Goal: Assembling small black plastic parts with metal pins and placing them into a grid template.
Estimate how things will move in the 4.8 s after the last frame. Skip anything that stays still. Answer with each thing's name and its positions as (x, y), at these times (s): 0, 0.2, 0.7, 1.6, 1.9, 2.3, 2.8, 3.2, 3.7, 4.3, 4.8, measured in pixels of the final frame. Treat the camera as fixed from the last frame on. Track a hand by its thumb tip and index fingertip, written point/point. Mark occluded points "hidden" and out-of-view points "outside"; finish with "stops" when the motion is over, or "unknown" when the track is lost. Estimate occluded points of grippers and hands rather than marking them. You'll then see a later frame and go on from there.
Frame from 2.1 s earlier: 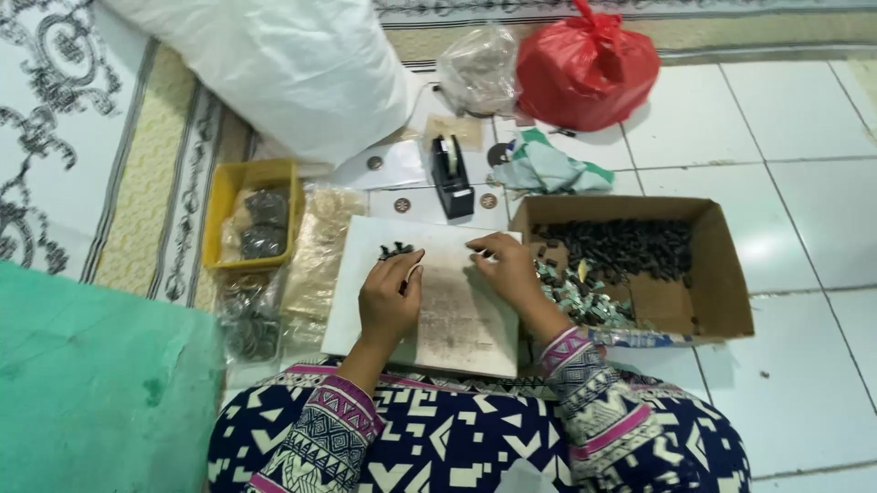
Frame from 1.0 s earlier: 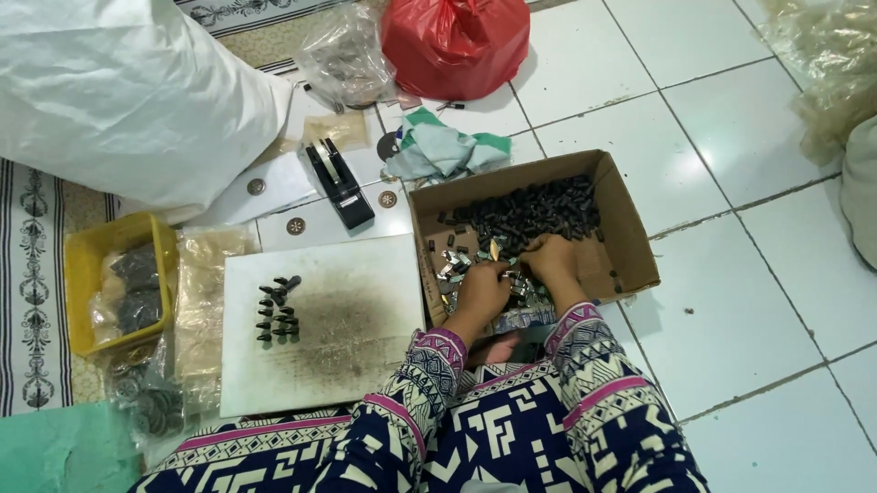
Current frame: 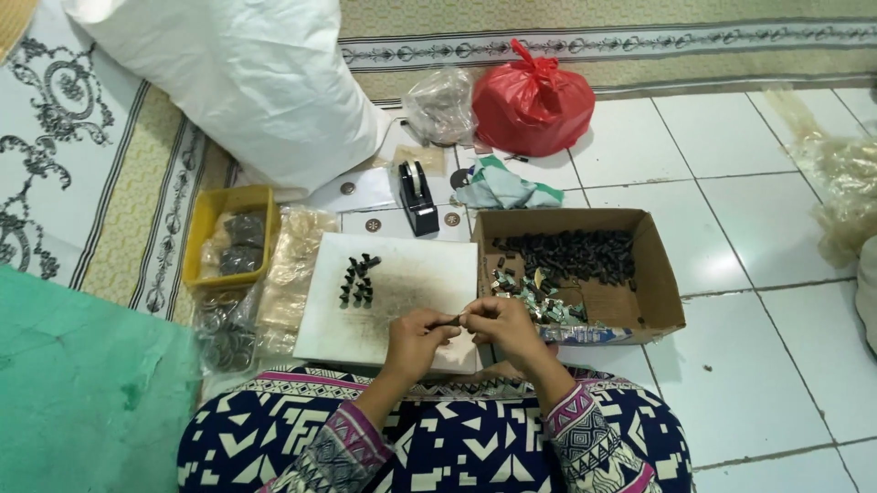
small black plastic part: (451, 322) (431, 329) (422, 335) (413, 313) (382, 288) (365, 271) (366, 275) (373, 279) stops
small shiny metal pin: (462, 318) (451, 311) (422, 331) (408, 308) (375, 283) hidden hidden hidden hidden hidden hidden
left hand: (455, 330)/(452, 318) (428, 340)/(429, 326) (418, 342)/(417, 325) (401, 324)/(402, 304) (366, 300)/(368, 274) (339, 271)/(346, 250) (341, 272)/(346, 254) (412, 290)/(419, 278) (544, 301)/(551, 290) (548, 302)/(549, 289) (518, 289)/(511, 275)
right hand: (460, 322)/(461, 317) (452, 314)/(456, 309) (425, 334)/(423, 332) (409, 317)/(411, 307) (381, 293)/(383, 282) (368, 272)/(368, 265) (369, 281)/(368, 269) (475, 268)/(474, 258) (578, 285)/(587, 289) (560, 288)/(560, 281) (519, 295)/(518, 281)

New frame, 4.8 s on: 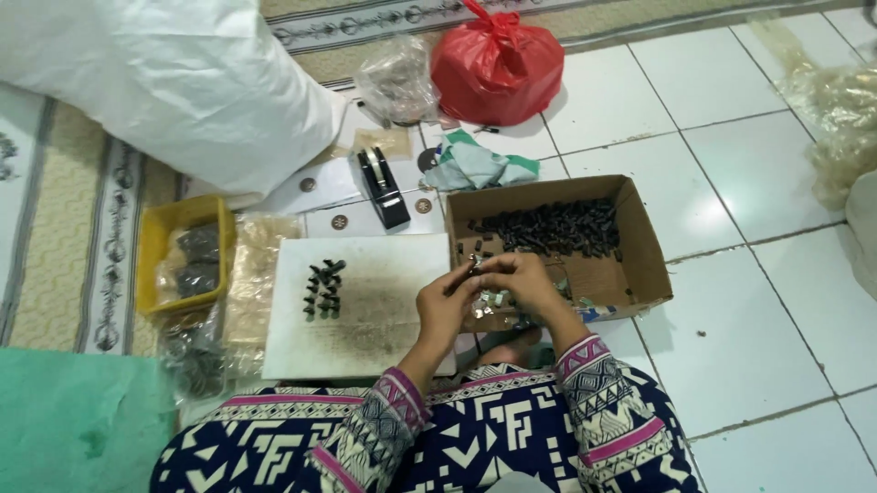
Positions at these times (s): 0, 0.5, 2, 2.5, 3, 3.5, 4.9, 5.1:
small black plastic part: (470, 273) (397, 327) (389, 341) (358, 313) (339, 313) (342, 311) stops
small shiny metal pin: (477, 263) (403, 323) (378, 344) (345, 315) hidden hidden hidden hidden
left hand: (476, 280)/(469, 264) (390, 336)/(388, 319) (378, 349)/(373, 335) (332, 331)/(331, 315) (311, 324)/(309, 303) (311, 322)/(313, 303) (515, 269)/(518, 262) (516, 268)/(518, 263)
right hand: (481, 283)/(481, 268) (403, 334)/(403, 324) (386, 343)/(382, 342) (352, 327)/(355, 313) (334, 319)/(334, 308) (341, 324)/(341, 307) (534, 267)/(533, 262) (536, 260)/(534, 257)

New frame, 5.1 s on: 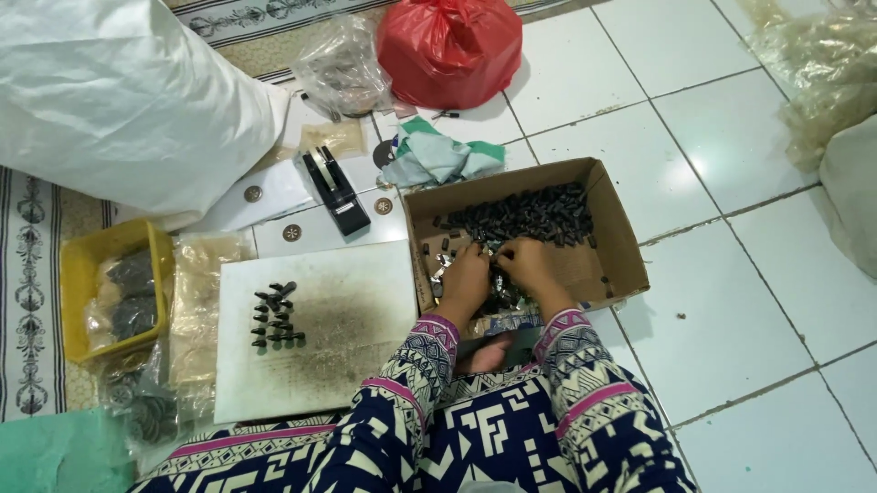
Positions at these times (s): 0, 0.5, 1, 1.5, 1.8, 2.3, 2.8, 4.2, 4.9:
small black plastic part: hidden (440, 274) (354, 348) (348, 356) (351, 356) (331, 336) (282, 331) (307, 321) (307, 321)
small shiny metal pin: hidden (443, 267) (364, 335) (328, 372) (333, 370) (307, 350) hidden hidden hidden
left hand: (481, 270)/(483, 264) (444, 292)/(436, 281) (340, 371)/(340, 354) (327, 381)/(324, 369) (328, 381)/(326, 368) (298, 366)/(296, 352) (250, 348)/(247, 326) (364, 307)/(370, 298) (473, 263)/(474, 263)
right hand: (501, 259)/(500, 255) (452, 278)/(452, 273) (366, 339)/(366, 337) (327, 376)/(331, 373) (333, 377)/(336, 375) (317, 359)/(317, 344) (295, 331)/(297, 320) (409, 282)/(403, 271) (501, 265)/(497, 260)

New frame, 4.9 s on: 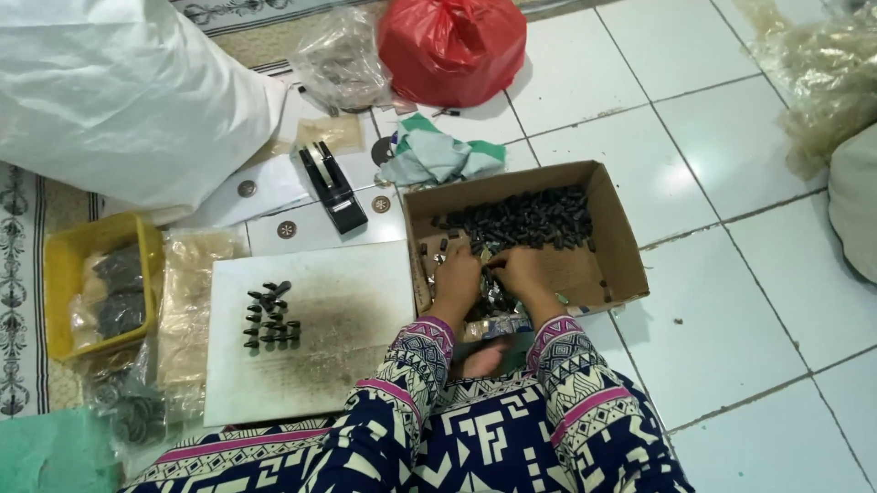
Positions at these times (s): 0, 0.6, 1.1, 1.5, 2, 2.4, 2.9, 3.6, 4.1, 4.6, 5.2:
small black plastic part: hidden hidden (417, 294) (348, 360) (337, 369) (335, 370) (333, 364) (328, 351) (304, 330) (294, 321) (297, 318)
small shiny metal pin: hidden (483, 264) (425, 293) (341, 369) (324, 381) (316, 386) (318, 374) (312, 360) (287, 336) hidden hidden
left hand: (468, 268)/(469, 268) (475, 263)/(472, 250) (413, 312)/(409, 302) (341, 390)/(336, 370) (325, 394)/(323, 375) (323, 393)/(321, 375) (317, 389)/(315, 367) (306, 381)/(298, 367) (280, 356)/(272, 343) (251, 338)/(251, 312) (255, 342)/(253, 317)
right hand: (496, 271)/(492, 265) (491, 266)/(487, 266) (426, 297)/(426, 296) (344, 371)/(346, 366) (326, 383)/(328, 384) (321, 387)/(327, 385) (312, 381)/(317, 377) (311, 361)/(316, 356) (289, 347)/(291, 337) (300, 322)/(297, 313) (316, 321)/(307, 310)

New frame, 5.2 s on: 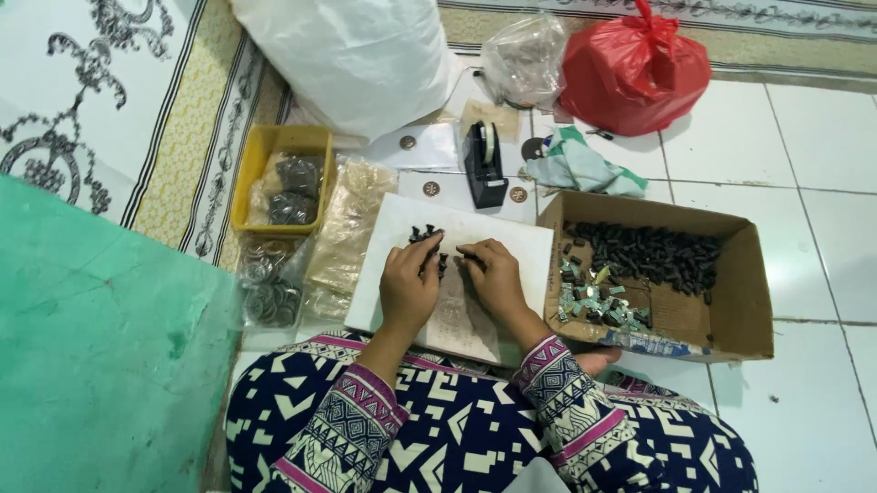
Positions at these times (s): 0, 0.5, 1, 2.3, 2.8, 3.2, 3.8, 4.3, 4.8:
small black plastic part: hidden hidden hidden (574, 282) (494, 328) (492, 318) (492, 315) (489, 324) (483, 292)
small shiny metal pin: hidden hidden hidden (585, 271) (509, 330) (505, 322) (500, 321) (495, 329) (486, 293)
left hand: (434, 257)/(443, 235) (581, 277)/(595, 266) (607, 297)/(625, 279) (579, 301)/(588, 287) (507, 342)/(495, 336) (497, 331)/(495, 323) (491, 328)/(489, 312) (487, 335)/(490, 323) (475, 303)/(479, 292)
right hand: (464, 263)/(460, 251) (625, 273)/(626, 261) (623, 282)/(621, 265) (587, 300)/(586, 278) (513, 334)/(511, 331) (503, 323)/(502, 321) (502, 320)/(501, 318) (502, 332)/(498, 329) (492, 303)/(492, 291)

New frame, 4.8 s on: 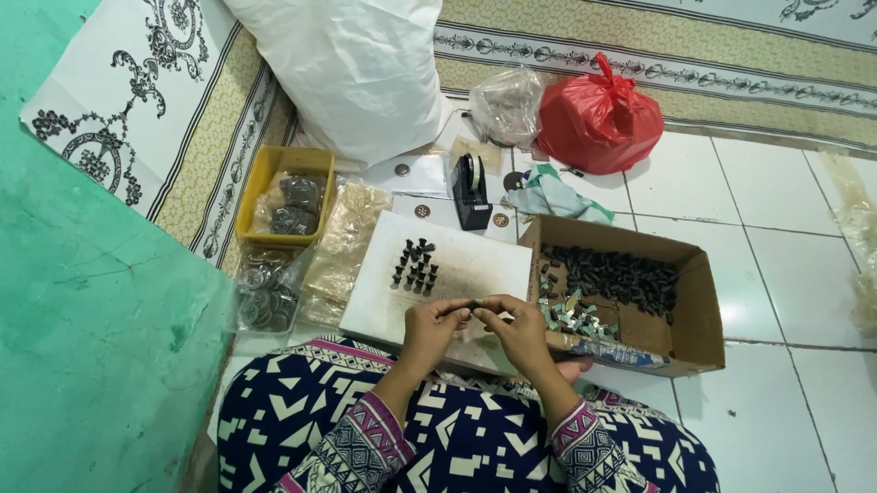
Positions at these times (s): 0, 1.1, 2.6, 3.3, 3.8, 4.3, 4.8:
small black plastic part: (470, 305) (441, 260) stops
small black plastic part: hidden hidden hidden (512, 316) (483, 317) (483, 314) (480, 329)
small shiny metal pin: hidden hidden hidden (520, 315) (498, 314) (492, 311) (485, 328)
left hand: (463, 313)/(467, 303) (429, 259)/(444, 240) (592, 294)/(601, 278) (517, 323)/(515, 315) (483, 322)/(482, 314) (477, 320)/(479, 309) (475, 331)/(478, 322)
right hand: (479, 313)/(479, 303) (452, 267)/(448, 257) (602, 289)/(604, 283) (524, 321)/(520, 316) (497, 314)/(496, 311) (493, 312)/(492, 310) (490, 330)/(489, 330)

